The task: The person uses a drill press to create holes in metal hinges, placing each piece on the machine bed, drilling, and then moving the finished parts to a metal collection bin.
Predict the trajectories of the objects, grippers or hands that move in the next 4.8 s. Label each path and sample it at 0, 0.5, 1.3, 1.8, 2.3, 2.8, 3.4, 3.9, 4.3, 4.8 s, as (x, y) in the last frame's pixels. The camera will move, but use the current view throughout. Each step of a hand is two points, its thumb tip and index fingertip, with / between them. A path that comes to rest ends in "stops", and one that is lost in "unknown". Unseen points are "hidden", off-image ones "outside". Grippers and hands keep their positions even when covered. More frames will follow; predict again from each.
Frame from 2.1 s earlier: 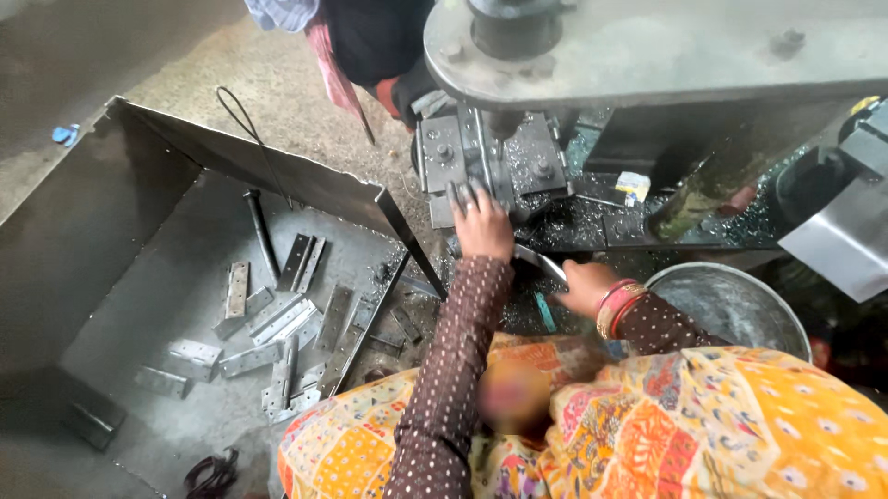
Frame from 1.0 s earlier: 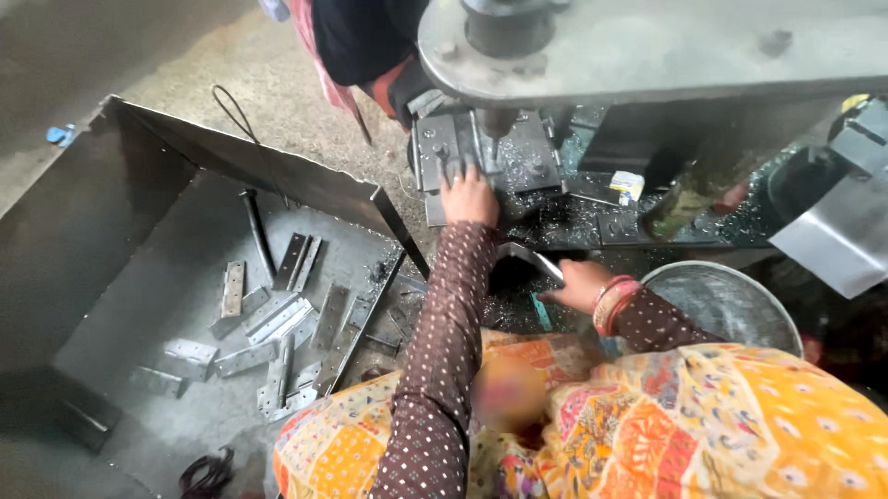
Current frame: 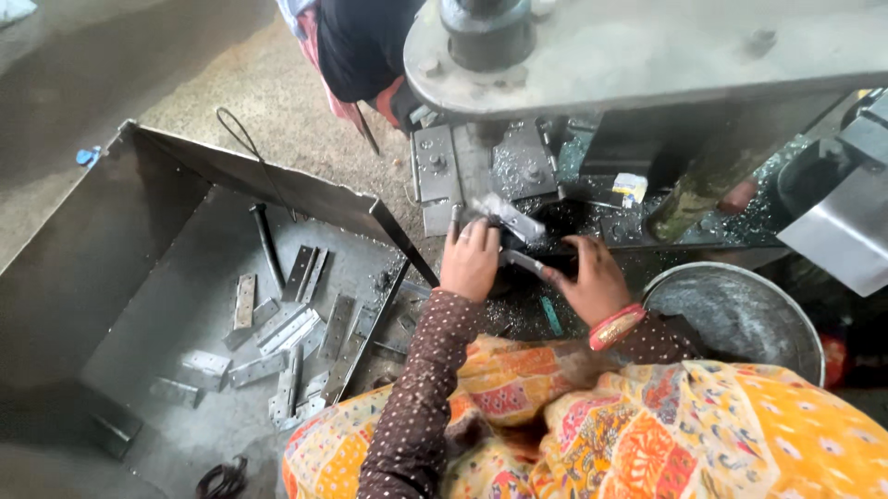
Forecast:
bent metal lever handle: (531, 265) (535, 266) (550, 284) (548, 300) (544, 289) (546, 277) (553, 268) stops
steel hinge: (508, 218) (468, 192) (486, 180) (476, 179) (475, 155) (475, 145) stops
dark steel hinge: (337, 327) (337, 327) (337, 327) (337, 327) (337, 327) (337, 327) (337, 327) (343, 301) (350, 296) (329, 300)
left hand: (492, 236)/(489, 226) (465, 219)/(452, 199) (499, 228)/(489, 205) (486, 217)/(476, 197) (488, 198)/(480, 187) (483, 186)/(479, 176) (371, 283)/(363, 271) (341, 307)/(339, 304) (350, 299)/(346, 296) (328, 311)/(315, 303)
right hand: (545, 267)/(570, 233) (547, 274)/(563, 244) (562, 328)/(578, 311) (559, 325)/(572, 313) (554, 319)/(567, 303) (557, 309)/(572, 294) (558, 286)/(575, 252) stops

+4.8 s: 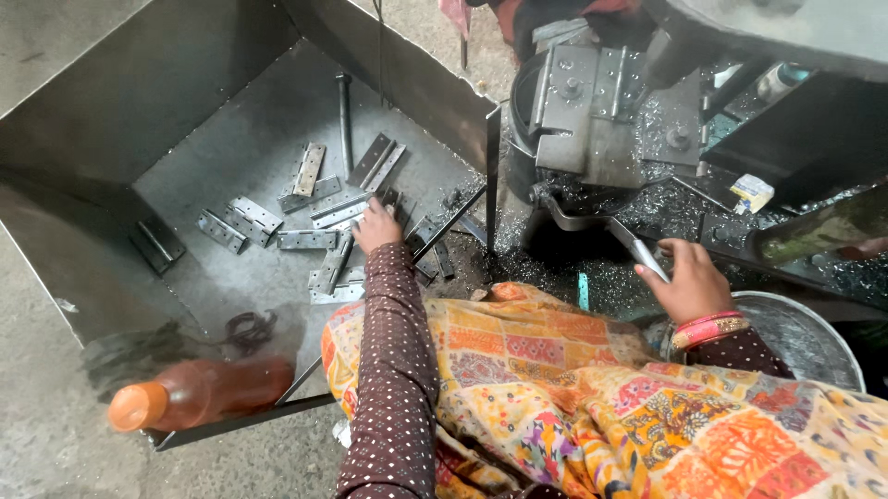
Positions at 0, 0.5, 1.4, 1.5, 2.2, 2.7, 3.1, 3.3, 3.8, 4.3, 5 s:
bent metal lever handle: (637, 247) (633, 251) (624, 251) (619, 258) (615, 272) (625, 251) (618, 268) (618, 260) (618, 256) (615, 254) (632, 239)
steel hinge: (617, 83) (617, 83) (617, 83) (617, 83) (623, 77) (619, 64) hidden hidden hidden hidden hidden
dark steel hinge: (390, 202) (442, 167) (618, 149) (618, 149) (619, 137) (617, 122) (618, 125) (618, 115) (619, 112) (615, 102) (632, 168)
left hand: (383, 213)/(372, 201) (426, 191)/(414, 159) (602, 182)/(598, 154) (600, 184)/(595, 154) (600, 186)/(596, 160) (607, 165)/(598, 151) (601, 175)/(599, 155) (602, 167)/(598, 156) (601, 171)/(599, 162) (596, 155)/(594, 147) (598, 206)/(598, 187)
right hand: (637, 268)/(665, 244) (628, 273)/(654, 248) (620, 289)/(648, 272) (618, 303)/(643, 285) (611, 312)/(630, 308) (622, 288)/(647, 276) (619, 305)/(640, 293) (616, 302)/(638, 290) (614, 299)/(639, 290) (609, 298)/(635, 288) (645, 247)/(686, 221)

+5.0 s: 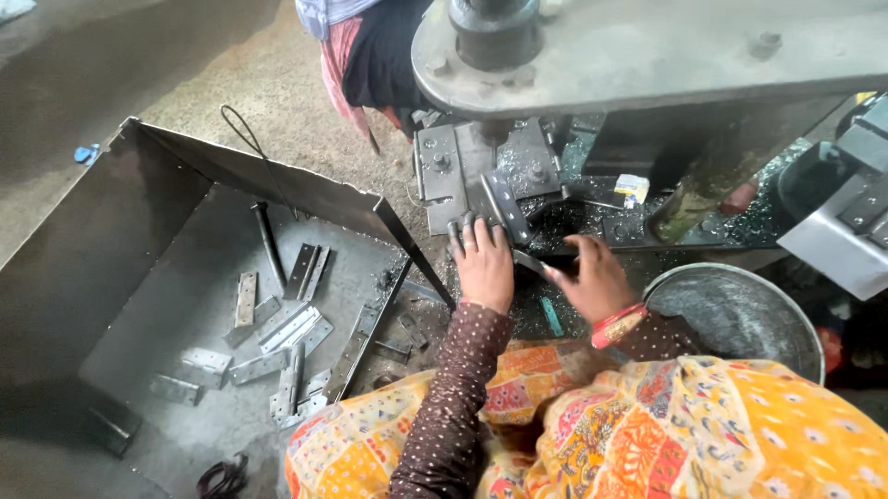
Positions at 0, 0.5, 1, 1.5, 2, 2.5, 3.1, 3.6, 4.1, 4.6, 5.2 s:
bent metal lever handle: (534, 265) (536, 266) (537, 266) (546, 293) (548, 286) (544, 279) (542, 293) (558, 271) (561, 272) (548, 275) (548, 280)
dark steel hinge: (505, 208) (480, 178) (479, 199) (485, 191) (480, 167) (483, 158) (469, 160) (482, 144) stops
brownish steel hinge: (346, 366) (346, 366) (346, 366) (346, 366) (346, 366) (346, 366) (346, 366) (365, 323) (388, 274) (414, 218) (477, 197)
left hand: (497, 245)/(493, 229) (490, 192)/(484, 182) (497, 240)/(479, 207) (497, 235)/(484, 211) (491, 202)/(479, 183) (496, 202)/(488, 187) (477, 200)/(471, 192) (370, 279)/(362, 267) (347, 344)/(344, 334) (399, 248)/(404, 211) (445, 224)/(451, 197)
right hand: (547, 268)/(571, 234) (549, 269)/(574, 233) (549, 272)/(568, 239) (554, 322)/(571, 308) (559, 315)/(571, 303) (552, 314)/(569, 295) (550, 326)/(564, 309) (562, 303)/(588, 288) (562, 302)/(588, 287) (553, 308)/(573, 292) (553, 313)/(572, 296)

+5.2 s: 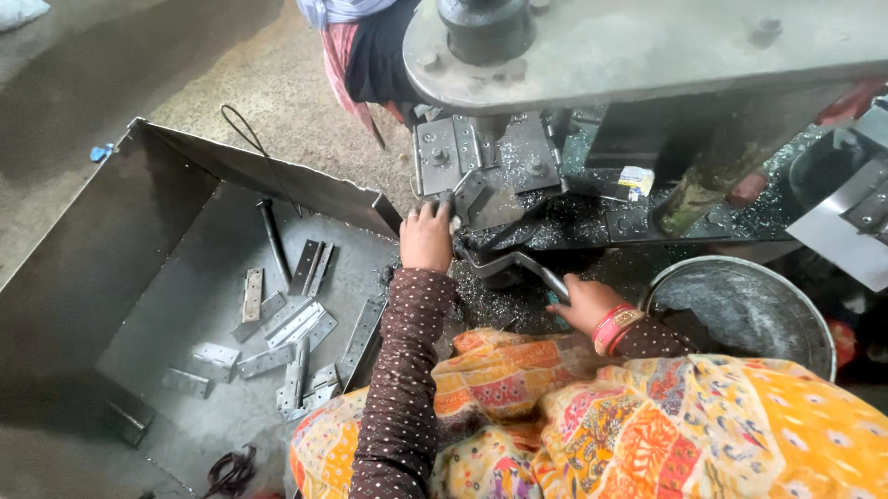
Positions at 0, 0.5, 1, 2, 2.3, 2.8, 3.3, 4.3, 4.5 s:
bent metal lever handle: (545, 276) (546, 278) (548, 276) (549, 277) (552, 288) (550, 277) (554, 292) (548, 272) (554, 290)
brownish steel hinge: (468, 194) (464, 195) (471, 205) (491, 191) (489, 191) (481, 165) (482, 168) (475, 150) (477, 147)
left hand: (440, 222)/(445, 195) (448, 226)/(447, 208) (475, 256)/(458, 222) (501, 230)/(492, 216) (497, 228)/(487, 208) (493, 210)/(482, 189) (493, 212)/(483, 194) (485, 188)/(482, 180) (484, 186)/(479, 175)
right hand: (550, 308)/(570, 292) (550, 310)/(570, 294) (551, 310)/(573, 293) (556, 308)/(577, 297) (563, 322)/(577, 306) (564, 320)/(580, 306) (565, 319)/(581, 309) (557, 311)/(576, 295) (561, 324)/(578, 315)

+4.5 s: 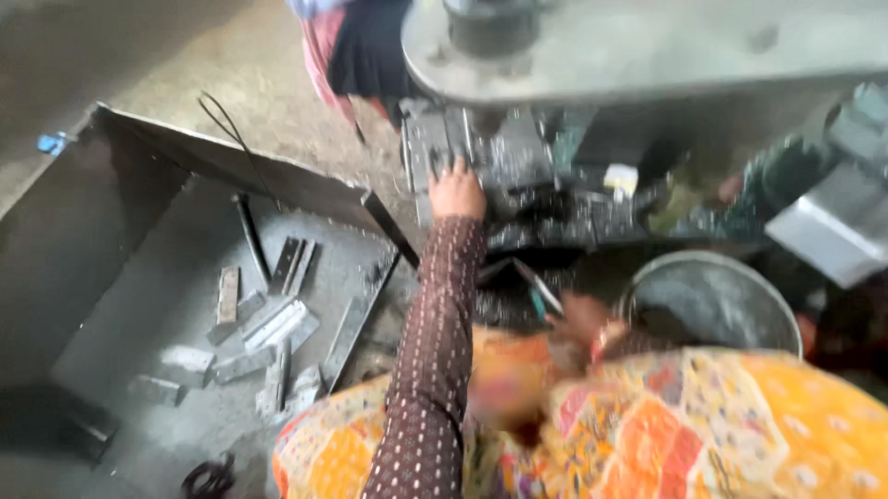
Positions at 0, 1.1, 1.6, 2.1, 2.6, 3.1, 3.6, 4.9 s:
bent metal lever handle: (540, 287) (526, 261) (528, 261) (540, 277) (542, 285) (538, 282) (536, 273) (538, 251)
brownish steel hinge: (466, 141) (436, 201) (479, 198) (477, 170) (471, 159) (469, 143) (464, 141) (476, 124)
shiny steel hinge: (273, 377) (273, 377) (273, 377) (273, 377) (273, 377) (273, 377) (273, 377) (259, 360)
left hand: (472, 181)/(467, 170) (478, 202)/(472, 185) (499, 233)/(478, 198) (481, 217)/(473, 195) (480, 206)/(473, 186) (482, 189)/(478, 179) (474, 184)/(470, 179) (292, 336)/(276, 324)
right hand: (546, 321)/(563, 311) (547, 266)/(559, 239) (547, 270)/(558, 242) (546, 314)/(562, 292) (550, 304)/(564, 293) (549, 315)/(565, 299) (544, 306)/(561, 295) (559, 261)/(575, 240)

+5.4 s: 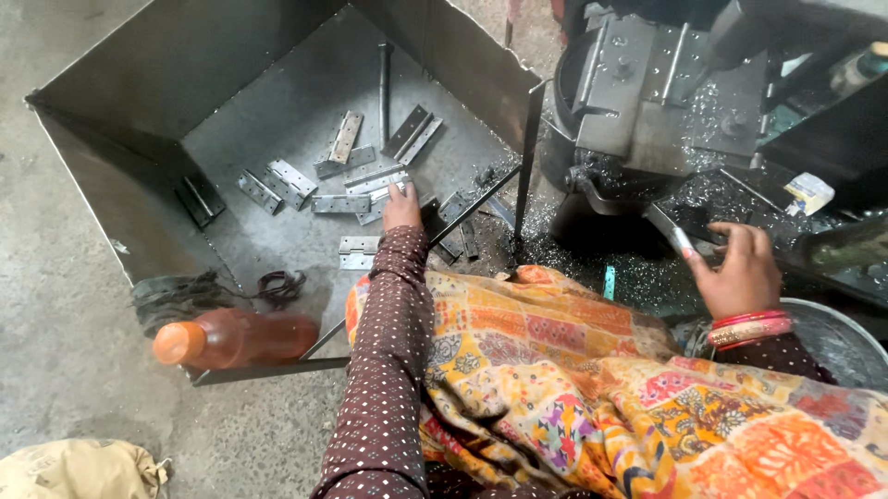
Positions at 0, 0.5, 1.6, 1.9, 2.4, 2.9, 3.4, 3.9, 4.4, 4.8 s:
bent metal lever handle: (673, 233) (675, 238) (670, 248) (654, 270) (660, 245) (649, 254) (644, 269) (647, 265) (639, 286) (669, 239)
shiny steel hinge: (383, 207) (486, 164) (695, 120) (706, 116) (693, 119) (692, 104) (693, 101) (703, 67) (697, 85) (708, 142)
left hand: (408, 201)/(409, 186) (461, 189)/(469, 168) (645, 177)/(640, 145) (644, 180)/(644, 149) (644, 173)/(635, 158) (639, 167)/(635, 149) (641, 170)/(636, 156) (644, 158)/(639, 148) (639, 136)/(637, 127) (643, 200)/(645, 174)
right hand: (688, 251)/(717, 228) (682, 258)/(713, 233) (668, 265)/(698, 238) (643, 302)/(672, 280) (650, 285)/(680, 270) (645, 299)/(670, 283) (635, 309)/(660, 302) (638, 307)/(659, 299) (630, 315)/(650, 312) (681, 251)/(730, 226)

